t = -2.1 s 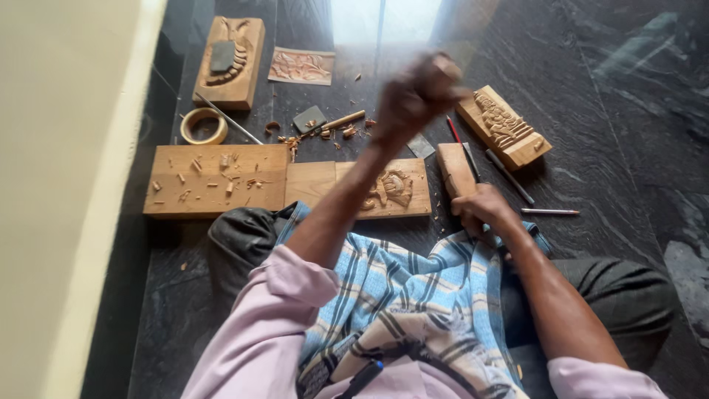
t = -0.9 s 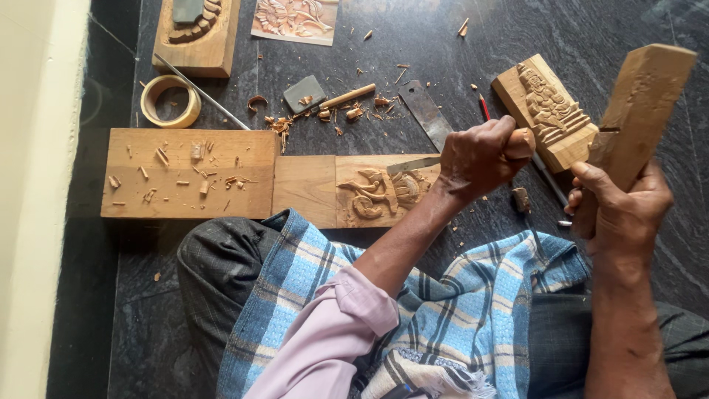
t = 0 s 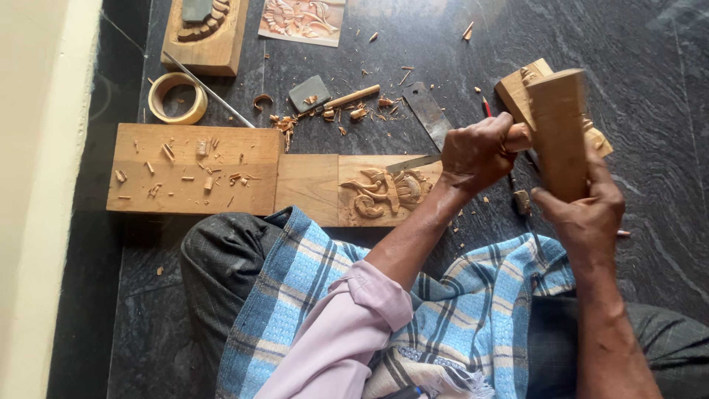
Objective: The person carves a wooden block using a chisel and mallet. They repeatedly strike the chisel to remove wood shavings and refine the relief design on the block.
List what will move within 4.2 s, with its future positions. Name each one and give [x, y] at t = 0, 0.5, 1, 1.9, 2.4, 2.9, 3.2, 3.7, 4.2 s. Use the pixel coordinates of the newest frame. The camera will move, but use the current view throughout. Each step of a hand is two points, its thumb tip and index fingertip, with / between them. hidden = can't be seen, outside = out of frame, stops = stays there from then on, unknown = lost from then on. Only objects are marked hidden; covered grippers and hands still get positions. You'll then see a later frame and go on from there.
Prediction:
wooden block mallet: [561, 144] [550, 142] [548, 130] [557, 192] [548, 186] [539, 192] [537, 191] [456, 188] [548, 193]
large chisel with round wooden handle: [474, 149] [468, 146] [463, 134] [372, 121] [372, 133] [378, 136] [384, 139] [396, 177] [370, 128]
left hand: [522, 128]/[507, 134] [506, 126]/[500, 128] [499, 105]/[490, 110] [414, 109]/[405, 99] [412, 117]/[406, 117] [417, 120]/[410, 123] [424, 125]/[416, 128] [441, 175]/[434, 163] [408, 107]/[400, 108]
right hand: [538, 188]/[586, 140] [538, 180]/[572, 137] [529, 174]/[575, 116] [526, 241]/[584, 182] [517, 237]/[575, 183] [510, 241]/[567, 183] [510, 243]/[566, 186] [486, 223]/[514, 185] [508, 243]/[589, 190]

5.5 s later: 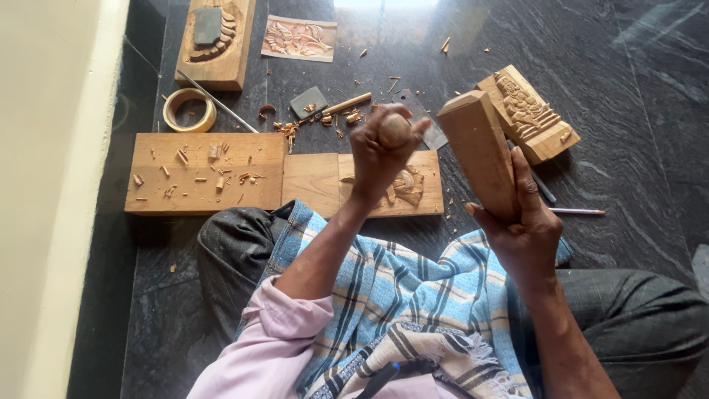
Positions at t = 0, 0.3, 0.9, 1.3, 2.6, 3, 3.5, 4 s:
wooden block mallet: [483, 161] [478, 162] [473, 159] [486, 156] [426, 153] [470, 202] [468, 204] [460, 196]
large chisel with round wooden handle: [393, 135] [392, 141] [340, 115] [359, 121] [377, 155] [312, 118] [310, 110] [306, 108]
left hand: [423, 125]/[412, 120] [422, 128]/[411, 121] [367, 99]/[357, 96] [389, 112]/[383, 103] [414, 147]/[403, 156] [344, 90]/[335, 96] [341, 83]/[332, 93] [333, 84]/[325, 89]
right hand: [464, 208]/[519, 151] [463, 208]/[517, 151] [459, 203]/[514, 153] [467, 208]/[525, 152] [444, 196]/[462, 143] [450, 220]/[462, 201] [453, 222]/[463, 218] [449, 224]/[478, 202]

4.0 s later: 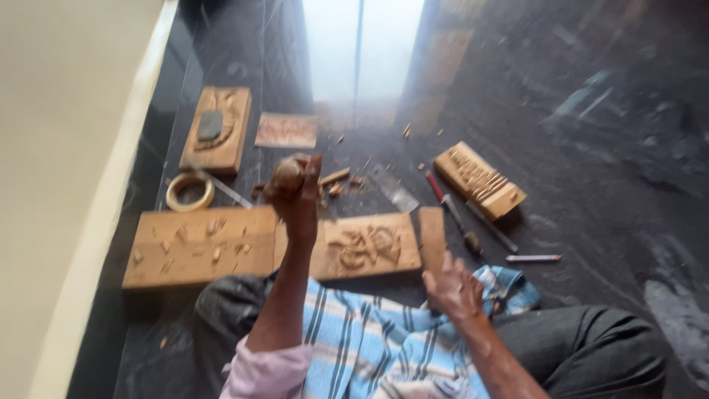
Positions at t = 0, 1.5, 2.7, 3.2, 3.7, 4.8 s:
large chisel with round wooden handle: [294, 180] [280, 177] [289, 178] [293, 181] [335, 167] [469, 200]
left hand: [314, 161]/[308, 165] [294, 152]/[289, 157] [301, 151]/[297, 158] [299, 155]/[300, 160] [356, 165]/[343, 149] [385, 215]/[360, 180]
right hand: [426, 274]/[449, 252] [422, 279]/[446, 245] [420, 280]/[444, 243] [420, 281]/[445, 244] [427, 273]/[452, 238] [471, 214]/[473, 211]

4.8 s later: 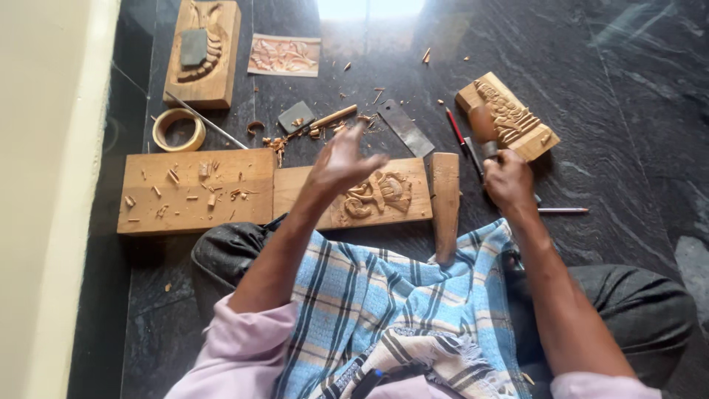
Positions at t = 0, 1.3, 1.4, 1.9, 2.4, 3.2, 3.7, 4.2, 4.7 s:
large chisel with round wooden handle: [489, 142] [464, 160] [465, 158] [468, 173] stops
blue plaid towel: [404, 305] [404, 305] [404, 305] [404, 305] [424, 320] [428, 310] [452, 336] [449, 345] [441, 385]
left hand: [388, 159]/[359, 116] [354, 234]/[352, 160] [353, 230]/[351, 159] [319, 237]/[308, 206] [249, 243]/[245, 251] [147, 259]/[150, 270] [64, 277]/[64, 272] outside outside/[155, 389]
right hand: [488, 158]/[491, 154] [476, 183]/[469, 161] [464, 187]/[469, 165] [507, 239]/[533, 224] [634, 317]/[634, 307] outside outside outside [696, 356]/[687, 336]

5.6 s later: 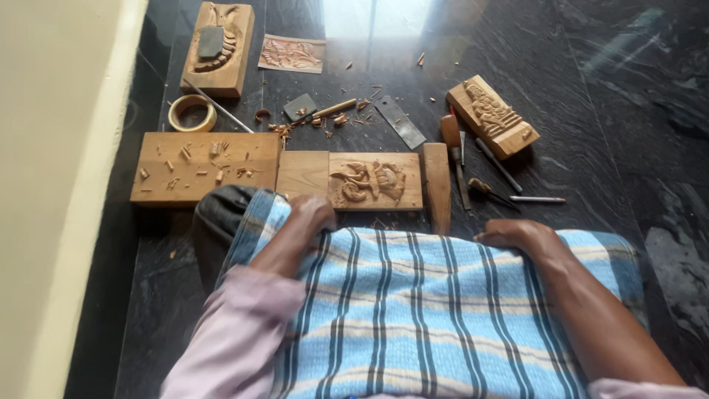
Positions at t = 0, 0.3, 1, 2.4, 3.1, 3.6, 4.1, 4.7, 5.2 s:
wooden block mallet: [438, 186] [438, 186] [438, 186] [438, 186] [438, 186] [438, 186] [412, 173] [420, 164] [419, 162]
small dark-handled chisel: [490, 193] [490, 193] [487, 188] [206, 143] [214, 149] [322, 56] [344, 132] [351, 141] [346, 135]
blue plaid towel: [432, 310] [435, 294] [411, 273] stops
thick plain wooden block: [207, 167] [207, 167] [207, 167] [210, 170] [215, 174] [213, 184] stops
left hand: [326, 201]/[322, 207] [320, 198]/[312, 205] [373, 125]/[371, 129] [219, 142]/[223, 134] [231, 149]/[226, 145] [337, 70]/[344, 69] [356, 141]/[353, 138] [362, 159]/[362, 148] [354, 161]/[357, 150]
right hand: [483, 240]/[484, 245] [486, 228]/[496, 239] [480, 188]/[484, 185] [342, 215]/[328, 152] [333, 187]/[328, 155] [426, 167]/[443, 162] [411, 204]/[432, 183] [417, 180]/[424, 184] [414, 177]/[424, 181]

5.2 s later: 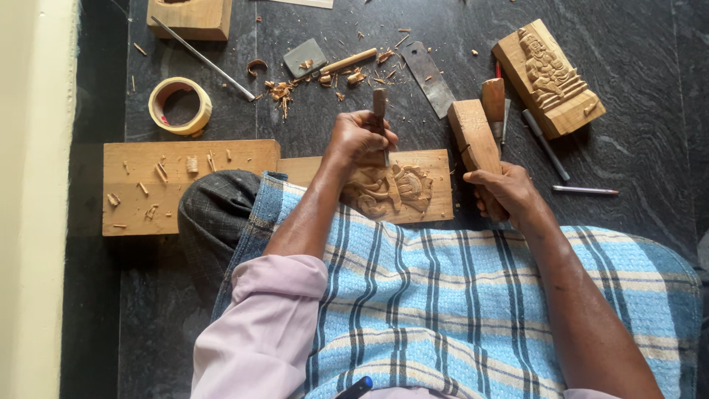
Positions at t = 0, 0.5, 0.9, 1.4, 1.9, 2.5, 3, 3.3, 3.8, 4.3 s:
wooden block mallet: [479, 157] [502, 72] [442, 88] [434, 72] [486, 65] [470, 62] [481, 92] [481, 112] [491, 156] [505, 151]
small dark-handled chisel: [381, 122] [393, 128] [395, 131] [395, 131] [382, 111] [402, 128] [414, 134] [419, 142] [433, 155] [378, 102]
left hand: [384, 141]/[389, 125] [394, 146]/[400, 133] [395, 146]/[400, 136] [394, 148]/[399, 140] [389, 137]/[393, 125] [396, 143]/[405, 134] [402, 148]/[415, 139] [406, 154]/[418, 151] [419, 168]/[432, 165] [391, 119]/[389, 107]
right hand: [467, 176]/[477, 177] [490, 124]/[508, 94] [462, 110]/[458, 64] [454, 112]/[451, 70] [463, 112]/[488, 72] [460, 109]/[476, 69] [458, 142]/[481, 100] [467, 155]/[493, 117] [476, 194]/[512, 158] [483, 189]/[515, 158]

